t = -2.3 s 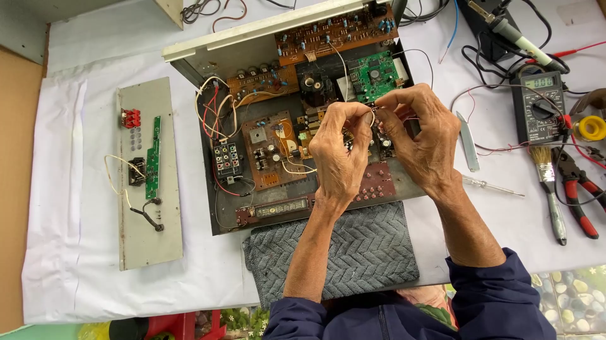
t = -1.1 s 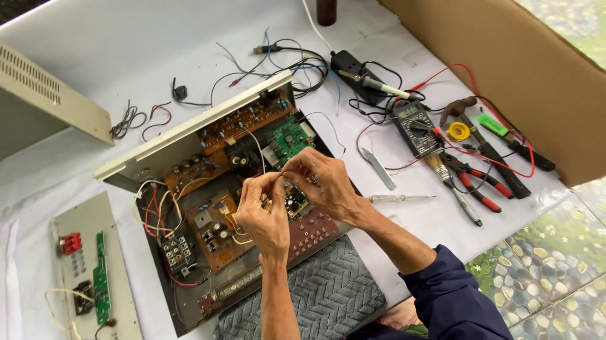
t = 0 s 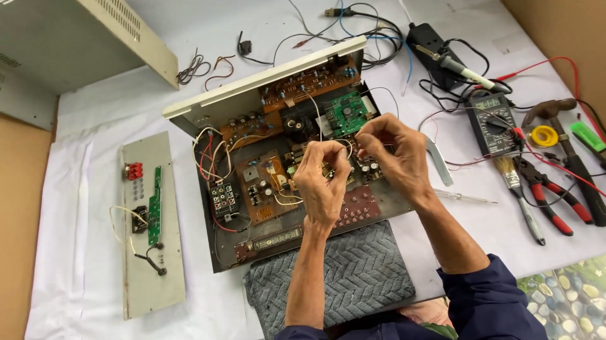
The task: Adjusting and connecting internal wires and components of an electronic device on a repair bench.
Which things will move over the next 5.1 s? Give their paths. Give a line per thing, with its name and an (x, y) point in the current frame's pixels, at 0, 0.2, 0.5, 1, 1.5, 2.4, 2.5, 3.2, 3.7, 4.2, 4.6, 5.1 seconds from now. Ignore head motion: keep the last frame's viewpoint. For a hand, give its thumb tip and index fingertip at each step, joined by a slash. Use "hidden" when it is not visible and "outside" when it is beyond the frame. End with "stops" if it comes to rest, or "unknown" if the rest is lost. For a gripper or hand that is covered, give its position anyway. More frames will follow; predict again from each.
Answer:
right hand: (359, 135)/(359, 137) (355, 139)/(357, 138) (349, 147)/(349, 137) (350, 142)/(349, 143) (354, 136)/(351, 143) (353, 143)/(351, 143) (355, 139)/(354, 132) (349, 146)/(349, 145) (346, 147)/(350, 144) (349, 145)/(353, 146) (345, 149)/(343, 147) (352, 145)/(355, 144)

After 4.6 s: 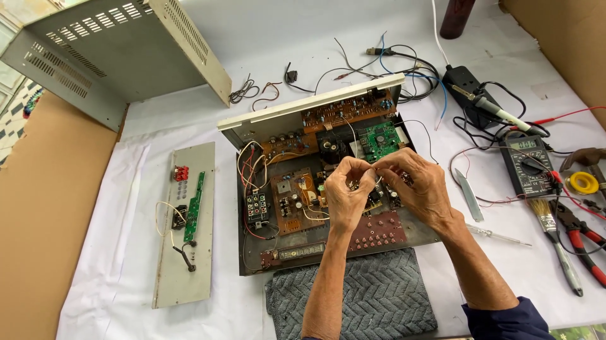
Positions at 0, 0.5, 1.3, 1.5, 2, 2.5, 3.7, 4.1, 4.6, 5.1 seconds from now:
white signal cable: (355, 140) (355, 138) (357, 139) (356, 139) (358, 139) (358, 139) (347, 142) (341, 143) (337, 144) (335, 144)
thin red and brown wire: (461, 152) (458, 151) (454, 150) (453, 150) (455, 149) (455, 147) (458, 147) (441, 153) stops
left hand: (372, 172)/(372, 171) (372, 169)/(376, 166) (373, 166)/(375, 166) (372, 166)/(373, 170) (373, 164)/(376, 166) (376, 171)/(381, 166) (326, 162)/(326, 161) (318, 163)/(316, 161) stops
right hand: (378, 170)/(376, 167) (384, 167)/(387, 167) (382, 165)/(383, 167) (380, 166)/(379, 167) (383, 163)/(384, 166) (381, 171)/(386, 170) (400, 155)/(400, 154) (386, 177)/(383, 176) (386, 183)/(383, 181) (386, 185)/(388, 184)

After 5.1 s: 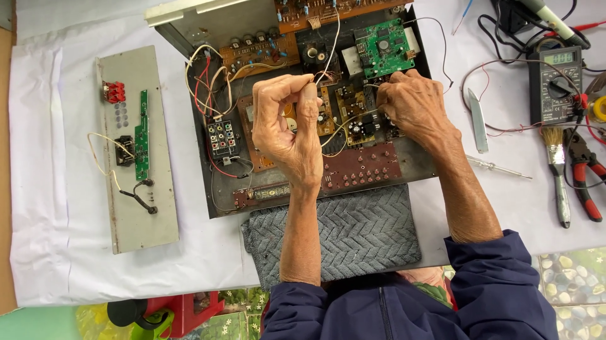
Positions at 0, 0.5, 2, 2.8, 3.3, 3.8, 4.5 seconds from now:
left hand: (310, 83)/(309, 78) (313, 83)/(309, 77) (301, 84)/(298, 80) (298, 83)/(295, 80) (300, 82)/(297, 80) (303, 80)/(300, 80) (300, 83)/(294, 82)
right hand: (383, 108)/(385, 106) (377, 116)/(378, 109) (367, 137)/(372, 115) (368, 136)/(372, 117) (367, 137)/(371, 117) (366, 138)/(371, 117) (362, 135)/(369, 112)

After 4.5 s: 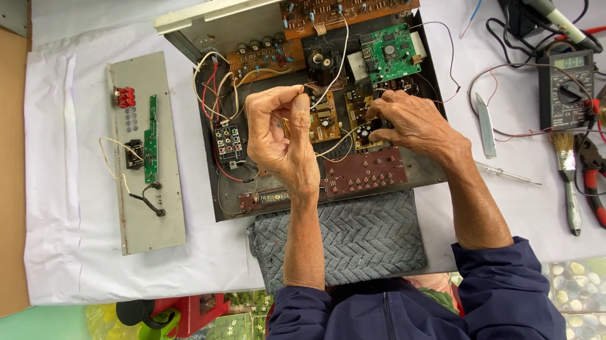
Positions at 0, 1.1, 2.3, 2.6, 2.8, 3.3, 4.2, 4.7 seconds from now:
black cylindrical component assembly: (324, 62) (317, 62) (372, 121) (398, 116) (403, 117) (379, 122) (385, 127) (414, 127)
white signal cable: (342, 60) (321, 63) (345, 54) (354, 49) (355, 47) (354, 43) (358, 41) (361, 44)
left hand: (305, 91)/(299, 90) (287, 104)/(279, 99) (340, 95)/(337, 92) (369, 97)/(368, 98) (365, 96)/(366, 97) (343, 92)/(343, 92) (337, 93)/(337, 91) (349, 92)/(349, 96)
right hand: (367, 139)/(374, 117) (327, 79)/(329, 51) (392, 130)/(388, 88) (405, 130)/(405, 88) (405, 131)/(405, 86) (390, 136)/(395, 108) (375, 144)/(408, 121) (373, 141)/(416, 98)

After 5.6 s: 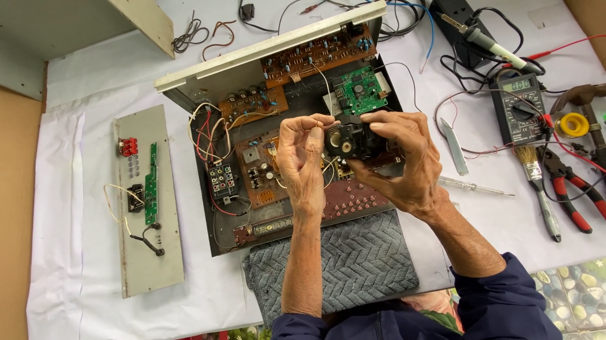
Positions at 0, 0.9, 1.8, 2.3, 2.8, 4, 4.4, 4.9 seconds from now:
black cylindrical component assembly: (354, 140) (361, 135) (331, 101) (309, 101) (301, 100) (305, 103) stops
white signal cable: (329, 89) (328, 87) (293, 109) (280, 100) (282, 99) (295, 108) (305, 105) (311, 97)
thin red and brown wire: (449, 96) (449, 96) (449, 96) (449, 96) (449, 96) (449, 96) (449, 96) (466, 91)
left hand: (317, 127)/(319, 129) (336, 129)/(335, 128) (263, 140)/(260, 138) (269, 139)/(268, 134) (269, 139)/(268, 135) (268, 141)/(264, 136) (271, 139)/(265, 135) (306, 133)/(305, 132)
right hand: (348, 154)/(372, 124) (350, 148)/(368, 117) (339, 110)/(347, 71) (314, 106)/(315, 79) (308, 109)/(307, 86) (312, 112)/(311, 93) (347, 91)/(343, 81) (370, 88)/(375, 83)

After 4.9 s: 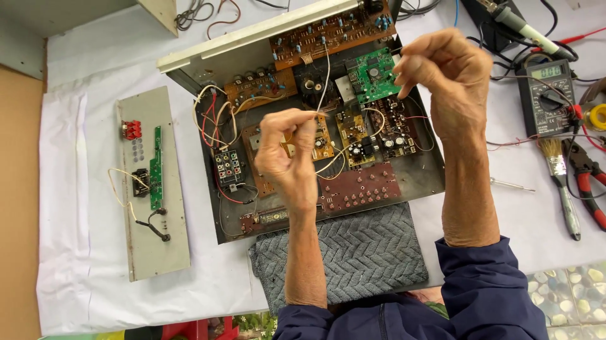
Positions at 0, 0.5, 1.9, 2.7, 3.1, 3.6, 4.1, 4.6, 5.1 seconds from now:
white signal cable: (327, 80) (332, 76) (332, 77) (347, 77) (349, 95) (299, 81) (310, 70) (310, 69) (311, 60)
thin red and brown wire: (494, 77) (474, 83) (479, 81) (471, 85) (495, 79) (485, 78) (475, 79) stops
left hand: (320, 120)/(319, 119) (365, 119)/(362, 119) (347, 118)/(346, 116) (338, 115)/(335, 114) (279, 104)/(279, 102) (253, 104)/(257, 101) (288, 105)/(289, 105) (296, 97)/(294, 96) (295, 85)/(295, 84)
right hand: (392, 72)/(397, 66) (363, 117)/(365, 112) (368, 104)/(371, 100) (367, 98)/(372, 99) (407, 81)/(412, 72) (396, 86)/(400, 82) (378, 97)/(378, 95) (379, 101)/(381, 100) (382, 100)/(383, 100)

